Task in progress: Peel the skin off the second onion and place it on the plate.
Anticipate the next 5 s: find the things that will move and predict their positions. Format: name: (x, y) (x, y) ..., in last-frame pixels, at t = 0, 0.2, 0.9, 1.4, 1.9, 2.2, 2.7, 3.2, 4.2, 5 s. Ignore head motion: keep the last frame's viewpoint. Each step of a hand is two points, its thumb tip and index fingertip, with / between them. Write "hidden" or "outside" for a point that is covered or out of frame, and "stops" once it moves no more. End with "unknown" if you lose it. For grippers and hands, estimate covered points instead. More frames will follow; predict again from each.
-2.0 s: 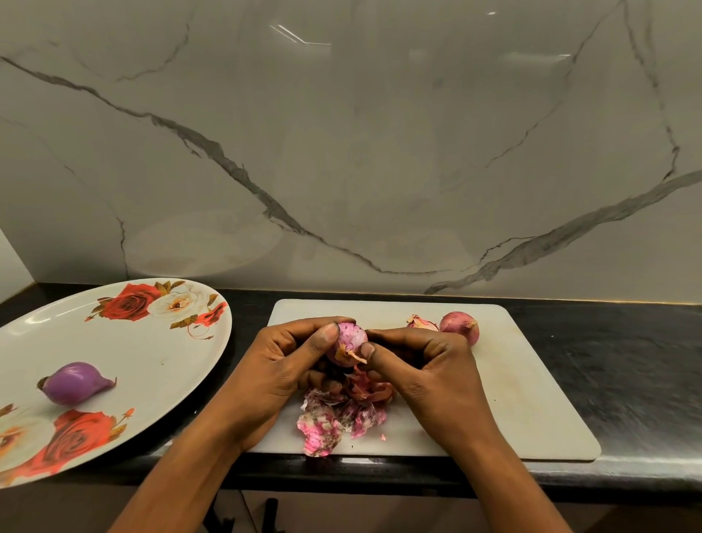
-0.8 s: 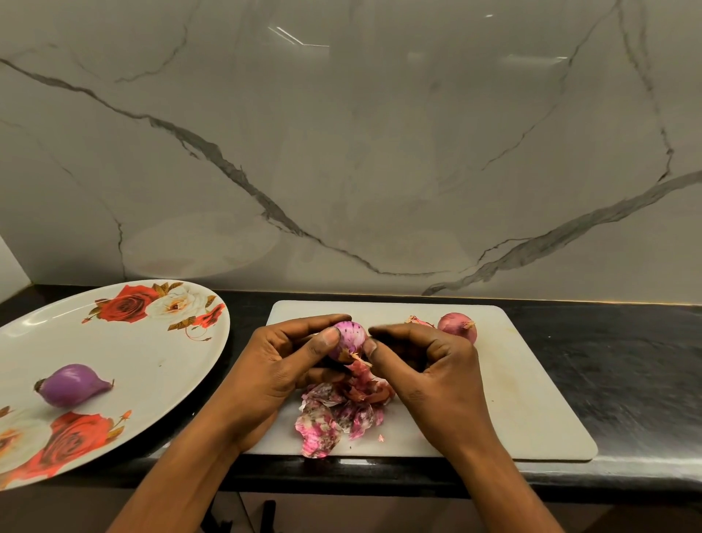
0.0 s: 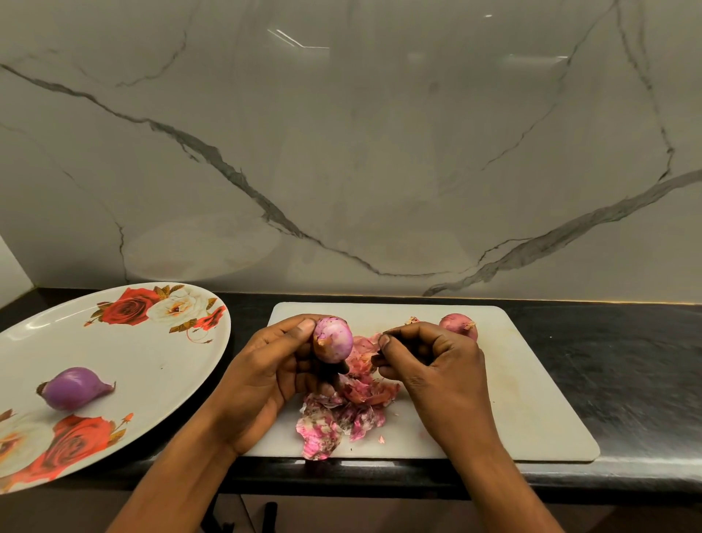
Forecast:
small red onion: (332, 340) (331, 341) (344, 351) (344, 350) (328, 342) (333, 345) (335, 342) (337, 345) (351, 342) (353, 350)
left hand: (313, 322)/(344, 326) (317, 320)/(344, 322) (323, 332)/(354, 329) (322, 329)/(353, 328) (309, 323)/(344, 324) (310, 325)/(345, 325) (309, 326)/(344, 317) (315, 328)/(352, 311) (326, 347)/(345, 317) (345, 383)/(345, 328)
right hand: (386, 342)/(382, 338) (384, 346)/(383, 332) (373, 345)/(362, 344) (372, 344)/(367, 343) (371, 358)/(366, 332) (364, 357)/(357, 335) (366, 351)/(359, 343) (369, 346)/(363, 351) (377, 340)/(359, 317) (370, 351)/(362, 325)

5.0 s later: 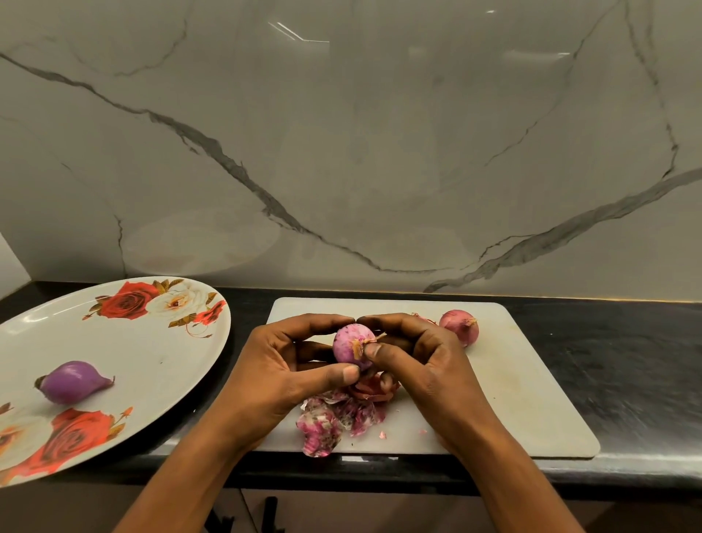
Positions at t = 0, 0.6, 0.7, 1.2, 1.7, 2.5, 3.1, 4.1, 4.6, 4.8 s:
small red onion: (354, 345) (352, 345) (355, 347) (355, 352) (354, 348) (347, 341) (346, 341) (332, 326) (349, 341) (353, 340)
left hand: (346, 379)/(346, 323) (342, 377)/(348, 323) (343, 381)/(347, 325) (345, 384)/(348, 329) (344, 383)/(345, 328) (340, 374)/(337, 322) (341, 373)/(338, 324) (324, 354)/(326, 306) (344, 373)/(341, 316) (341, 361)/(341, 321)
right hand: (371, 346)/(364, 320) (371, 349)/(365, 318) (374, 343)/(365, 319) (371, 352)/(364, 323) (387, 353)/(360, 323) (376, 340)/(371, 318) (375, 341)/(369, 331) (408, 320)/(398, 320) (371, 340)/(367, 320) (368, 347)/(367, 318)

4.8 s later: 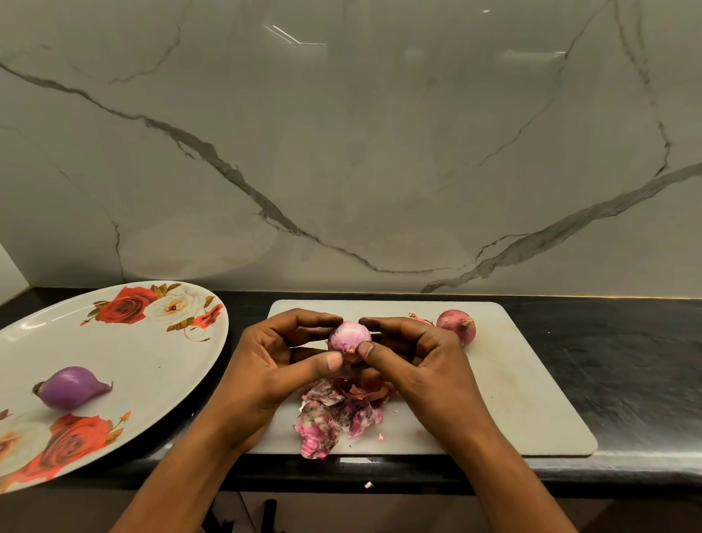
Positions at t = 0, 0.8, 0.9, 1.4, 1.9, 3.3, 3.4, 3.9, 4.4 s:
left hand: (338, 363)/(337, 323) (331, 353)/(328, 331) (332, 354)/(333, 321) (328, 355)/(337, 319) stops
right hand: (365, 348)/(363, 319) (366, 357)/(360, 318) (363, 354)/(360, 318) (373, 357)/(360, 318) (366, 356)/(361, 318) (363, 351)/(360, 329) (364, 349)/(360, 333) (374, 339)/(368, 334) (371, 344)/(365, 330)

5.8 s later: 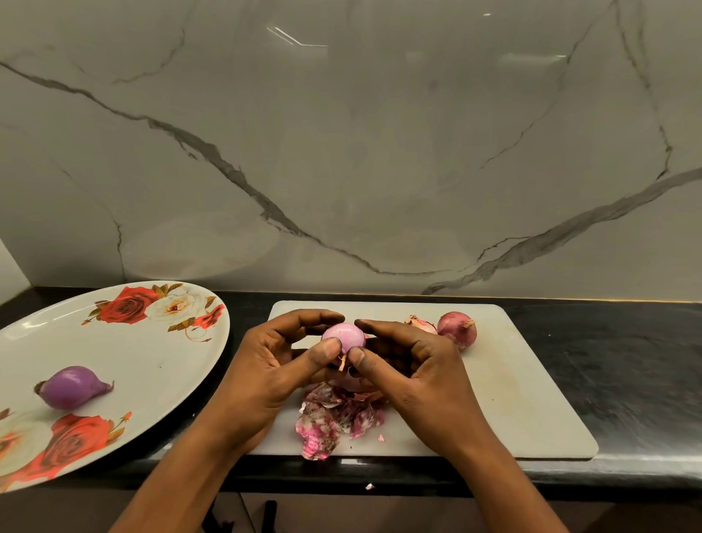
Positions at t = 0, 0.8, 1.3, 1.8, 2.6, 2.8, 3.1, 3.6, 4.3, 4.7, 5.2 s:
right hand: (358, 356)/(357, 320) (364, 361)/(364, 320) (363, 353)/(360, 317) (358, 356)/(358, 319) (358, 356)/(359, 319) (360, 360)/(358, 320) (357, 358)/(359, 321) (358, 356)/(360, 317) (361, 357)/(356, 321) (369, 349)/(369, 329) (363, 352)/(360, 345)

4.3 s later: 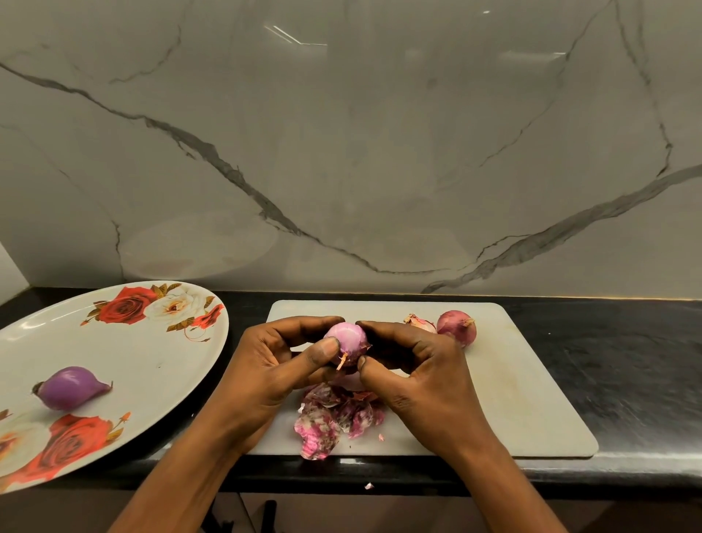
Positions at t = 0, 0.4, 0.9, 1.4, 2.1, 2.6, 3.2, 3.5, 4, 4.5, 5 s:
small red onion: (346, 343) (336, 330) (340, 335) (338, 333) (341, 336) (343, 336) (340, 349) (336, 349) (325, 327) (342, 342) (343, 344)
left hand: (329, 352)/(340, 322) (323, 342)/(330, 313) (329, 352)/(332, 321) (324, 346)/(332, 318) (328, 349)/(333, 320) (327, 348)/(336, 318) (341, 364)/(336, 327) (330, 368)/(333, 315) (316, 334)/(325, 302) (330, 347)/(336, 322) (332, 350)/(334, 326)
right hand: (360, 356)/(355, 321) (368, 348)/(368, 329) (362, 352)/(359, 344) (373, 337)/(373, 325) (373, 339)/(362, 328) (364, 348)/(365, 319) (382, 334)/(373, 324) (399, 322)/(390, 316) (372, 341)/(373, 316) (358, 359)/(357, 323) (355, 361)/(354, 325)

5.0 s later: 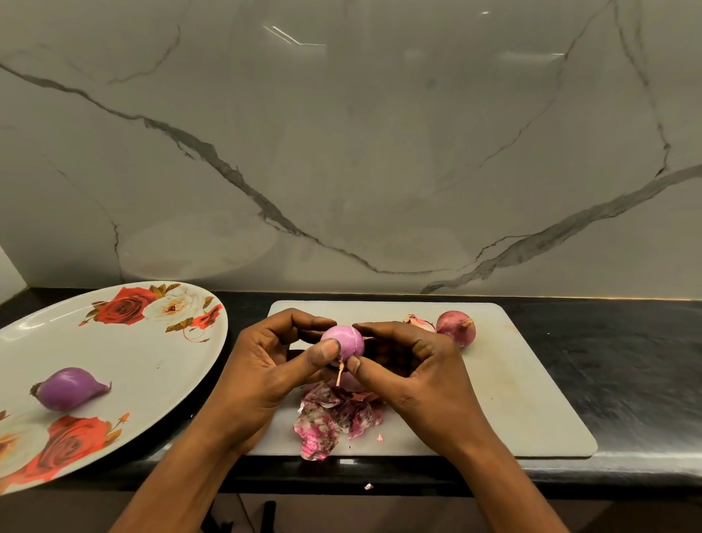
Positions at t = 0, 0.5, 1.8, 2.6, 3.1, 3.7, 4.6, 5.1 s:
left hand: (331, 351)/(334, 326) (330, 352)/(334, 328) (331, 353)/(334, 313) (328, 351)/(337, 320) (328, 351)/(337, 321) (331, 356)/(339, 320) (330, 367)/(331, 326) (336, 350)/(330, 319)
right hand: (354, 362)/(354, 325) (356, 360)/(355, 326) (361, 355)/(356, 346) (369, 346)/(367, 347) (367, 348)/(360, 329) (388, 328)/(382, 323) (358, 357)/(353, 322) (346, 375)/(353, 311)

